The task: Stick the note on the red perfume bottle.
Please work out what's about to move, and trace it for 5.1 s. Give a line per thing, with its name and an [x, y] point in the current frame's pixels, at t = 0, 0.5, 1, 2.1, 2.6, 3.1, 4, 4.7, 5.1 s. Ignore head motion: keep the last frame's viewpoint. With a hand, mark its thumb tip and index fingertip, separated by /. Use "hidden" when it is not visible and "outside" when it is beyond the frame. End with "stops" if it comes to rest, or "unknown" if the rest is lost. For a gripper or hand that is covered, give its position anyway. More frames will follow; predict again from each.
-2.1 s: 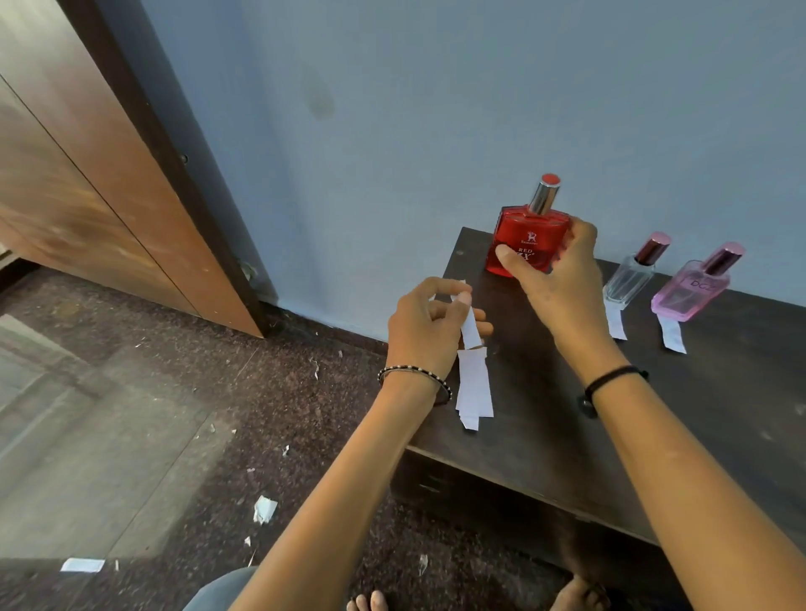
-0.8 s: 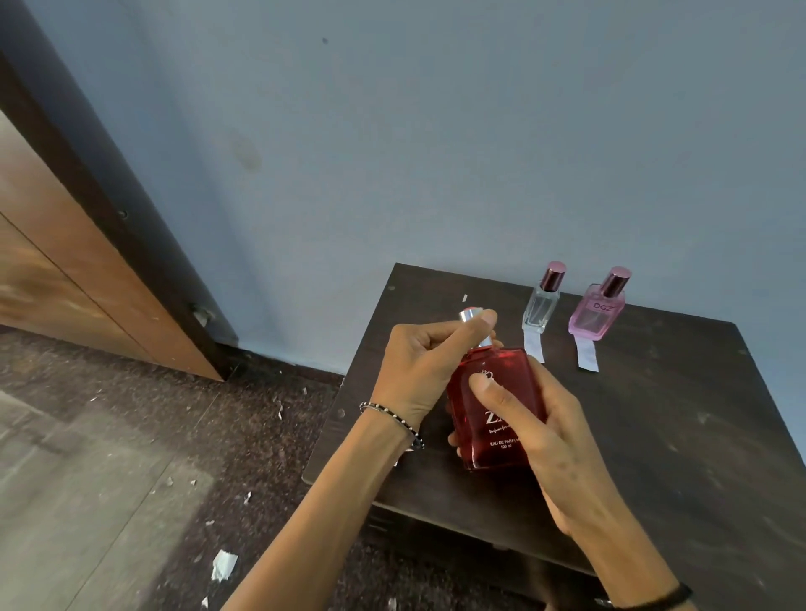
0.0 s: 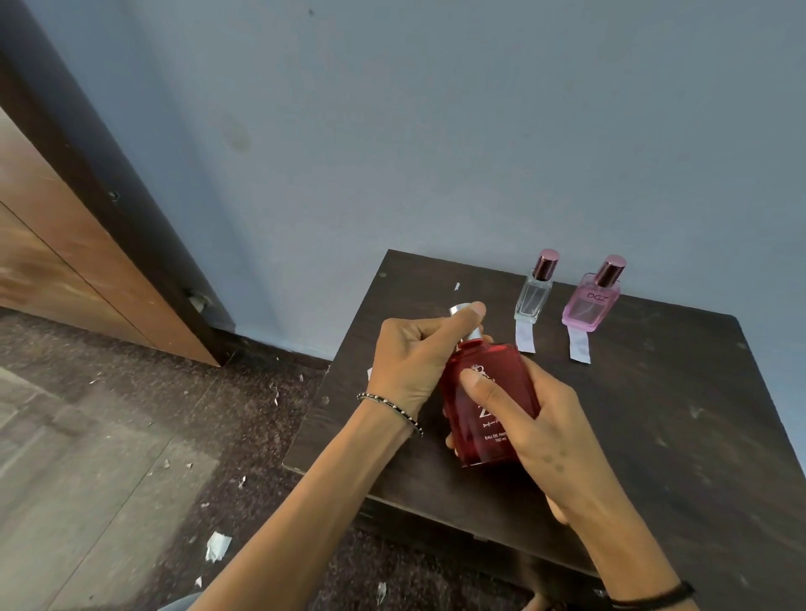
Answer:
red perfume bottle: [489, 403] [508, 387] [524, 397] [501, 389] [499, 389] [539, 385] [494, 388] [491, 379] [489, 377]
silver perfume cap with red top: [465, 319] [439, 303] [447, 305] [459, 322] [451, 317] [438, 307] [446, 306] [458, 306] [455, 311]
white paper note strip: hidden [453, 335] [466, 335] [475, 343] [473, 341] [462, 330] [456, 306] [469, 311] hidden
left hand: [482, 309]/[482, 347] [443, 287]/[456, 311] [451, 290]/[464, 309] [468, 304]/[478, 326] [460, 300]/[473, 323] [446, 289]/[460, 303] [451, 287]/[469, 311] [471, 294]/[485, 321] [471, 298]/[481, 332]
right hand: [466, 368]/[470, 356] [502, 363]/[486, 334] [535, 379]/[487, 349] [450, 410]/[498, 333] [445, 413]/[514, 319] [554, 345]/[523, 328] [486, 373]/[486, 348] [489, 361]/[505, 338] [481, 357]/[506, 331]

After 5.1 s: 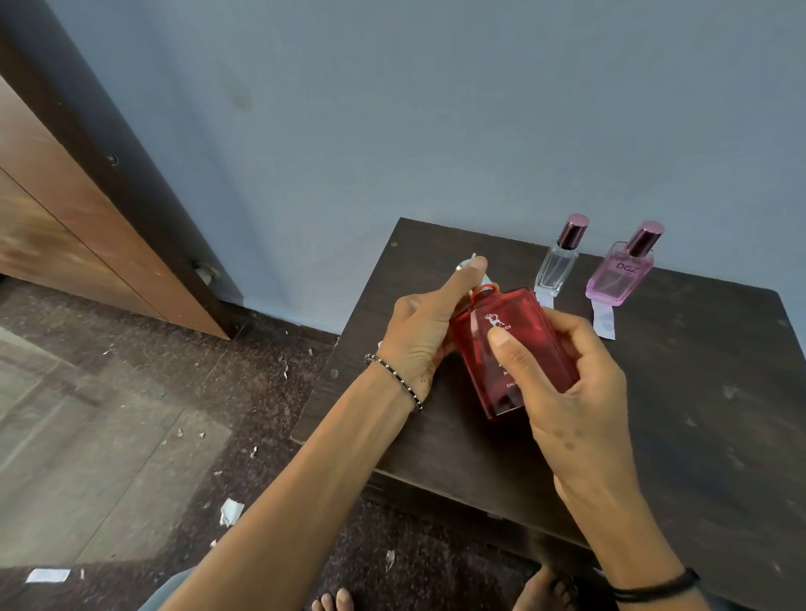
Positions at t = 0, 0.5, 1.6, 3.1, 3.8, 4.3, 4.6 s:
red perfume bottle: [513, 350] [527, 352] [723, 372] [734, 284] stops
silver perfume cap with red top: [475, 278] [487, 276] [765, 286] [797, 233] stops
white paper note strip: hidden hidden [599, 362] [699, 341] [702, 348] stops
left hand: [490, 267]/[501, 303] [507, 270]/[512, 305] [592, 353]/[592, 322] [686, 317]/[661, 319] [656, 392]/[674, 402] [480, 353]/[484, 343] [424, 321]/[426, 311]
right hand: [502, 330]/[528, 303] [525, 333]/[538, 308] [739, 355]/[746, 326] [724, 307]/[753, 264] [690, 424]/[733, 369] [500, 380]/[505, 335] [456, 294]/[471, 268]

